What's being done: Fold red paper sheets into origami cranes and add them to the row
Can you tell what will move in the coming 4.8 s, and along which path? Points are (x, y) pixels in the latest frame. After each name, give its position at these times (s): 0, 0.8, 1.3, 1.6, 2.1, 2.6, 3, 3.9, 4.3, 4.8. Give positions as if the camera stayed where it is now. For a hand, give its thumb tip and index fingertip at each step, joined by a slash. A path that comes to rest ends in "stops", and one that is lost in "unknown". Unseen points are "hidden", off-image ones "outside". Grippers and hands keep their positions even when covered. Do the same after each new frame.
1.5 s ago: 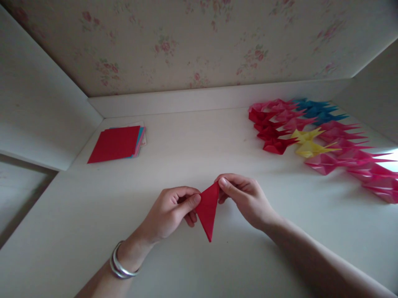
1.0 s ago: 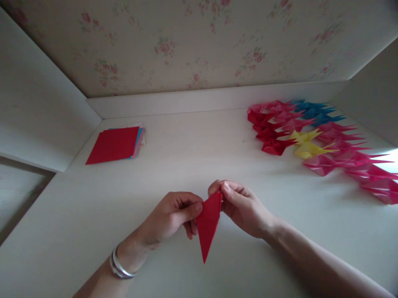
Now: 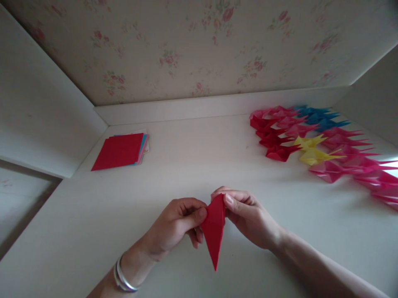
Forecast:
red origami paper crane: (215, 227) (208, 200) (209, 202) (218, 207) (221, 216) (219, 211) (213, 208) (202, 201) (209, 197) (208, 197)
left hand: (210, 209)/(210, 223) (214, 212)/(212, 190) (206, 206)/(211, 189) (220, 227)/(219, 197) (211, 202)/(210, 192) (212, 203)/(217, 197) (208, 198)/(208, 196) (194, 188)/(195, 186) (199, 198)/(202, 190) (201, 196)/(201, 188)
right hand: (224, 196)/(214, 204) (211, 198)/(204, 199) (216, 200)/(206, 196) (222, 209)/(208, 195) (216, 207)/(205, 200) (222, 205)/(214, 197) (222, 207)/(215, 199) (217, 202)/(209, 198) (220, 191)/(214, 191) (220, 191)/(214, 189)

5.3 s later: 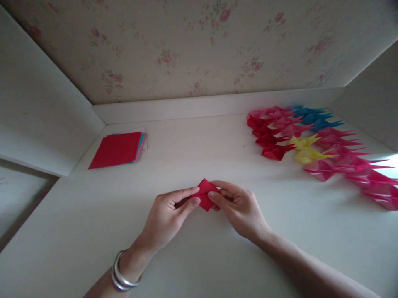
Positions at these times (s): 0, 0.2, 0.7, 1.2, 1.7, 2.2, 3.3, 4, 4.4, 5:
red origami paper crane: (205, 195) (205, 196) (201, 189) (199, 204) (208, 196) (202, 197) (204, 195) (204, 199) (204, 197) (205, 201)
left hand: (200, 198)/(201, 188) (200, 198)/(202, 192) (196, 190)/(193, 180) (196, 196)/(200, 192) (206, 200)/(197, 181) (195, 190)/(190, 183) (194, 193)/(195, 188) (196, 195)/(202, 189) (191, 195)/(199, 192) (199, 203)/(208, 193)
right hand: (209, 191)/(205, 186) (210, 193)/(206, 187) (205, 199)/(210, 185) (207, 202)/(208, 184) (214, 191)/(216, 183) (211, 199)/(205, 185) (215, 198)/(203, 189) (213, 198)/(204, 191) (216, 198)/(210, 196) (213, 199)/(208, 197)

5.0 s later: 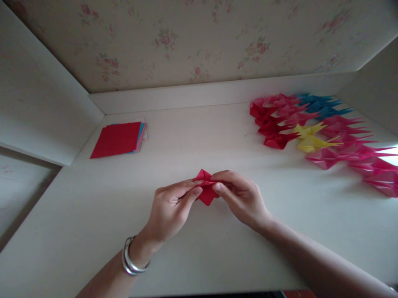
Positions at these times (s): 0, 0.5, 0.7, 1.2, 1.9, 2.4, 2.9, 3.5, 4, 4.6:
red origami paper crane: (206, 187) (204, 187) (207, 190) (208, 187) (205, 186) (206, 188) (206, 192) (201, 199) (203, 191) (203, 185)
left hand: (200, 189)/(209, 180) (199, 190)/(204, 189) (201, 191)/(204, 191) (200, 188)/(202, 174) (203, 185)/(200, 169) (203, 186)/(205, 172) (205, 186)/(210, 177) (200, 183)/(204, 186) (186, 183)/(196, 171) (203, 189)/(210, 194)
right hand: (213, 185)/(209, 183) (211, 194)/(210, 188) (213, 188)/(212, 190) (214, 185)/(213, 187) (210, 185)/(209, 185) (210, 183)/(208, 181) (208, 184)/(206, 187) (206, 187)/(199, 185) (210, 181)/(206, 179) (214, 179)/(210, 192)

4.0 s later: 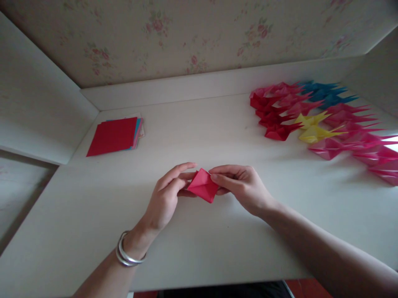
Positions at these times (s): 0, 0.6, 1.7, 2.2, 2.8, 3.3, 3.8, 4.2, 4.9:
red origami paper crane: (203, 185) (202, 180) (209, 191) (210, 191) (207, 182) (206, 183) (210, 191) (209, 197) (204, 185)
left hand: (185, 179)/(195, 166) (203, 184)/(210, 189) (200, 190)/(207, 183) (203, 194)/(207, 191) (205, 190)/(206, 175) (203, 185)/(208, 182) (205, 187)/(208, 196) (207, 186)/(204, 203) (203, 182)/(201, 204)
right hand: (210, 176)/(205, 174) (213, 173)/(210, 186) (220, 183)/(215, 182) (220, 189)/(213, 190) (214, 179)/(208, 168) (212, 182)/(207, 175) (209, 180)/(207, 187) (206, 182)/(206, 185) (207, 182)/(206, 192)

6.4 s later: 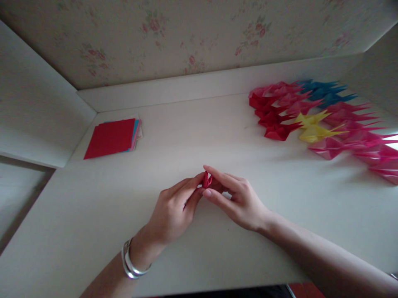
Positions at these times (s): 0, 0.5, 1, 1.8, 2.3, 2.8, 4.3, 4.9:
red origami paper crane: (208, 180) (205, 189) (213, 197) (207, 179) (204, 184) (200, 182) (206, 176) (260, 164)
left hand: (201, 190)/(211, 177) (201, 187)/(211, 179) (210, 193)/(217, 184) (197, 184)/(204, 180) (192, 183)/(200, 182) (182, 175)/(185, 174) (193, 177)/(195, 172) (206, 176)/(208, 174)
right hand: (205, 192)/(201, 169) (210, 182)/(204, 192) (214, 188)/(208, 179) (214, 189)/(208, 173) (213, 180)/(207, 183) (214, 178)/(210, 178) (228, 166)/(223, 158) (291, 155)/(283, 159)

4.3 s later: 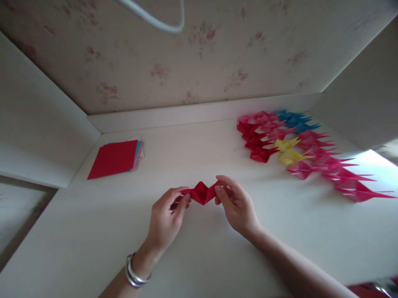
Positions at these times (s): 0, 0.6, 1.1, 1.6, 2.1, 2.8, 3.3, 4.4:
red origami paper crane: (201, 194) (251, 181) (264, 170) (262, 172) (260, 172) (269, 170) stops
left hand: (189, 197)/(191, 192) (200, 196)/(202, 194) (199, 195)/(203, 197) (199, 194)/(203, 196) (198, 195)/(201, 197) (199, 196)/(201, 197) (199, 196)/(202, 197) (201, 193)/(202, 194)
right hand: (219, 187)/(215, 180) (270, 178)/(265, 180) (283, 161)/(278, 161) (283, 164)/(280, 161) (279, 168)/(274, 165) (290, 168)/(287, 166) (295, 170)/(292, 167) (332, 176)/(330, 166)

